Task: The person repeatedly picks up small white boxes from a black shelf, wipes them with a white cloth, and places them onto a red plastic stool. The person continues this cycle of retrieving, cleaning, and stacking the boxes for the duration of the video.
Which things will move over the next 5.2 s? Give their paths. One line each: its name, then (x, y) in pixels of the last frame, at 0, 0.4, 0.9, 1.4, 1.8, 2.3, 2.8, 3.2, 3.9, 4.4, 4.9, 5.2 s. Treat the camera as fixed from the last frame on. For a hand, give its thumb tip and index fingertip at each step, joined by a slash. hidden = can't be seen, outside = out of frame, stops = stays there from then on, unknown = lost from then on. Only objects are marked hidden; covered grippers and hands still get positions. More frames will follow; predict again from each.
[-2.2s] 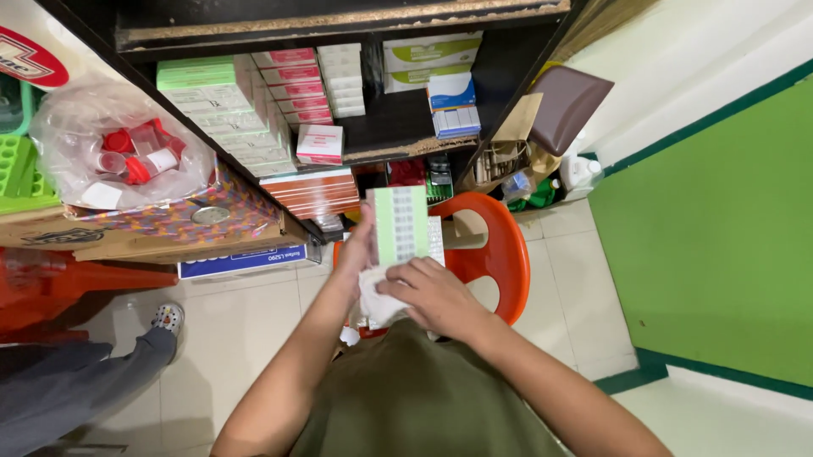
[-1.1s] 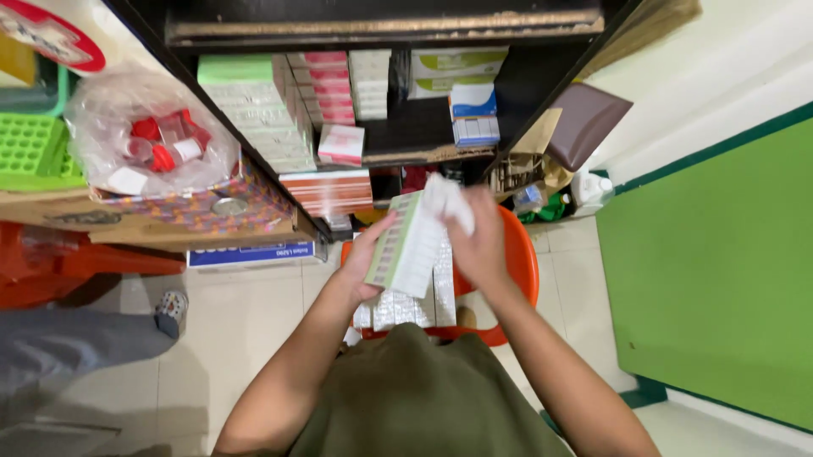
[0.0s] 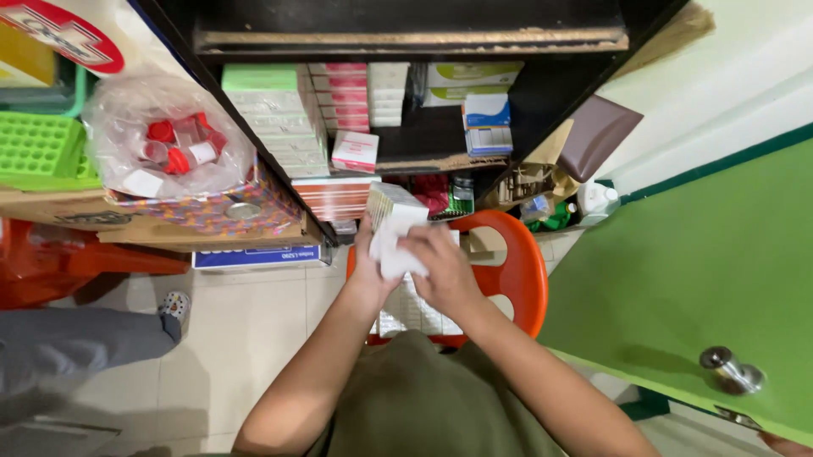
white cloth: (399, 246) (452, 217) (423, 242) (436, 278) (412, 298) (409, 313) (409, 313) (409, 313) (409, 313) (415, 280) (430, 284) (463, 295)
green and white box pack: (394, 208) (400, 234) (399, 253) (370, 244) (346, 255) (474, 145) outside outside hidden hidden hidden hidden
left hand: (364, 213)/(394, 209) (423, 263)/(398, 225) (416, 278)/(411, 230) (342, 234)/(345, 209) (310, 232)/(329, 218) (421, 150)/(420, 88) (380, 100)/(382, 22) (379, 108)/(386, 23) (385, 108)/(391, 33) (384, 194)/(389, 174) (395, 332)/(375, 322) (393, 324)/(380, 308)
right hand: (410, 263)/(397, 242) (446, 229)/(454, 215) (425, 252)/(430, 229) (433, 296)/(441, 276) (414, 303)/(420, 288) (438, 195)/(490, 148) outside outside (498, 198)/(502, 170) (413, 306)/(415, 285) (423, 303)/(421, 288) (479, 299)/(468, 294)

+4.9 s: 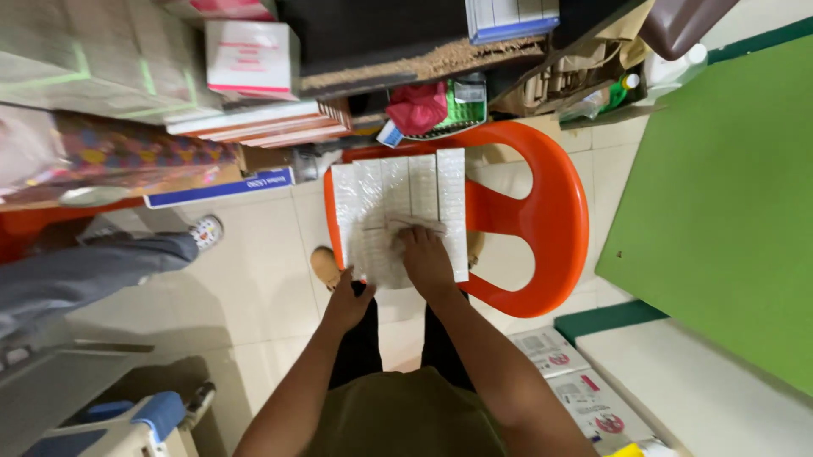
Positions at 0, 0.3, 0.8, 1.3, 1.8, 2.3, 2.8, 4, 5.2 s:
white cloth: (414, 231) (458, 249) (477, 304) (376, 418) (367, 421) (368, 405) (460, 450) (383, 413) (369, 397)
green and white box pack: (354, 254) (368, 257) (350, 271) (395, 209) (390, 204) (393, 209) (388, 233) (404, 214) (400, 175)
left hand: (375, 285)/(352, 267) (373, 273)/(356, 251) (333, 302)/(322, 277) (332, 262)/(375, 244) (304, 253)/(371, 211) (314, 245)/(373, 219) (340, 267)/(385, 229) (342, 241)/(403, 224) (339, 205)/(388, 202)
right hand: (407, 252)/(404, 234) (479, 251)/(466, 241) (487, 267)/(473, 266) (382, 364)/(370, 342) (408, 371)/(351, 354) (415, 357)/(378, 340) (445, 375)/(447, 331) (414, 377)/(394, 363) (418, 353)/(380, 337)

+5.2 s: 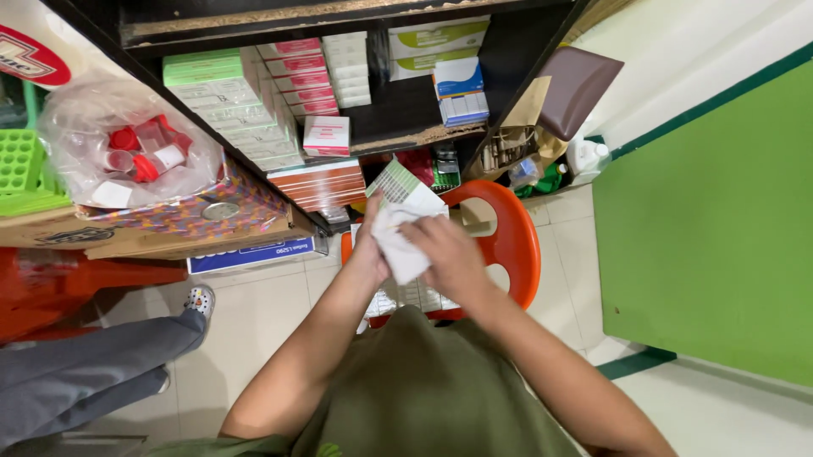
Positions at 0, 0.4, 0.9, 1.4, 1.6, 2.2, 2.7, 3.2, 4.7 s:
white cloth: (399, 244) (427, 252) (422, 236) (436, 244) (429, 246) (420, 266) (422, 279) (422, 279) (412, 275)
green and white box pack: (406, 197) (396, 206) (410, 220) (376, 216) (371, 226) (372, 239) (494, 124) outside hidden
left hand: (376, 193)/(401, 203) (368, 193)/(384, 199) (405, 252)/(401, 208) (382, 244)/(365, 203) (370, 239)/(342, 200) (345, 223)/(370, 217) (475, 126)/(459, 70) outside (371, 316)/(370, 309)
right hand: (422, 252)/(403, 225) (435, 262)/(432, 234) (443, 263)/(426, 227) (429, 260)/(437, 246) (444, 273)/(435, 241) (441, 272)/(442, 256) (477, 189)/(559, 112) outside (427, 279)/(430, 259)

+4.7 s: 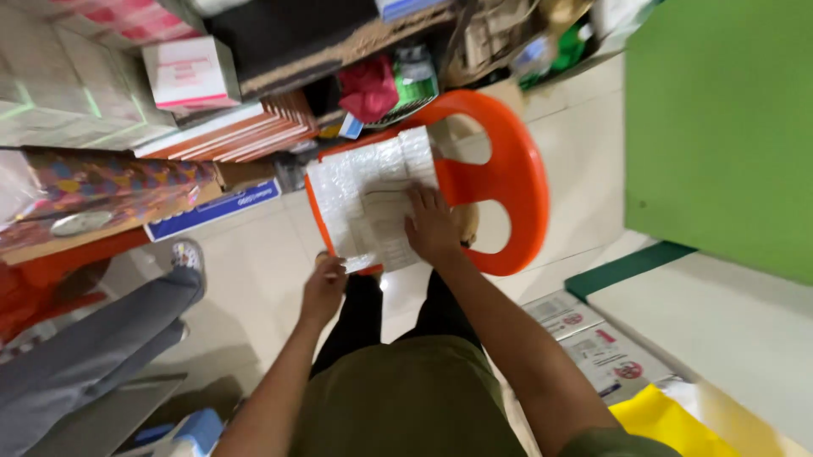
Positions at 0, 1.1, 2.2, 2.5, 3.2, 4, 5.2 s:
white cloth: (391, 211) (406, 235) (409, 217) (418, 223) (436, 255) (468, 249) (338, 262)
green and white box pack: hidden (338, 256) (338, 256) (338, 256) (338, 256) (314, 210) (351, 209)
left hand: (345, 274)/(343, 263) (390, 217)/(417, 215) (431, 245)/(417, 223) (436, 296)/(435, 217) (385, 226)/(363, 212) (303, 223)/(305, 222) (303, 214)/(349, 200)
right hand: (408, 218)/(409, 192) (399, 254)/(427, 218) (415, 253)/(420, 218) (436, 229)/(429, 213) (431, 245)/(438, 228) (486, 223)/(455, 219) (354, 289)/(321, 276)

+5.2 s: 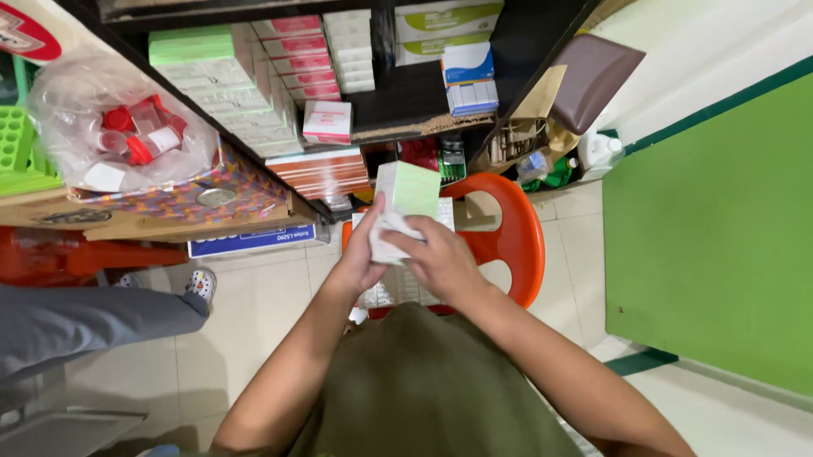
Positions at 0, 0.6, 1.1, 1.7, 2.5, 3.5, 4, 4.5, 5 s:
white cloth: (391, 237) (474, 176) (418, 184) (398, 234) (390, 268) (429, 198) (404, 216) (405, 215) (458, 198)
green and white box pack: (408, 203) (426, 229) (403, 229) (382, 205) (392, 221) (403, 240) (402, 188) (403, 188) (420, 223)
left hand: (376, 199)/(403, 203) (397, 215)/(405, 198) (380, 194)/(412, 209) (324, 176)/(384, 181) (366, 195)/(379, 183) (377, 209)/(401, 228) (375, 187)/(408, 198) (372, 186)/(407, 193) (435, 253)/(422, 198)
right hand: (402, 254)/(386, 233) (464, 183)/(471, 170) (416, 210)/(417, 179) (408, 250)/(390, 230) (406, 283)/(380, 269) (437, 222)/(430, 191) (410, 238)/(399, 213) (411, 239)/(397, 215) (446, 208)/(463, 186)

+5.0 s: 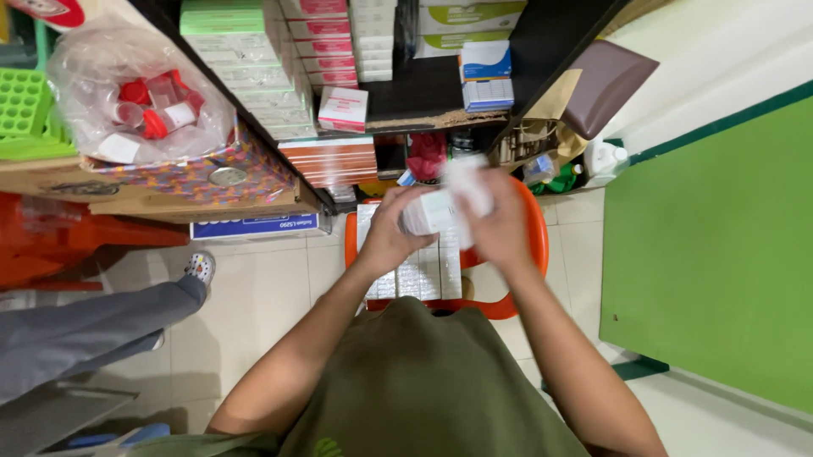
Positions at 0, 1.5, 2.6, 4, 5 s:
white cloth: (467, 188) (415, 263) stops
green and white box pack: (429, 212) (350, 235) outside outside hidden
left hand: (442, 242)/(432, 187) (328, 215)/(351, 208) outside outside (426, 136)/(449, 115)
right hand: (457, 197)/(474, 175) (442, 297)/(457, 281) outside outside (459, 278)/(460, 257)

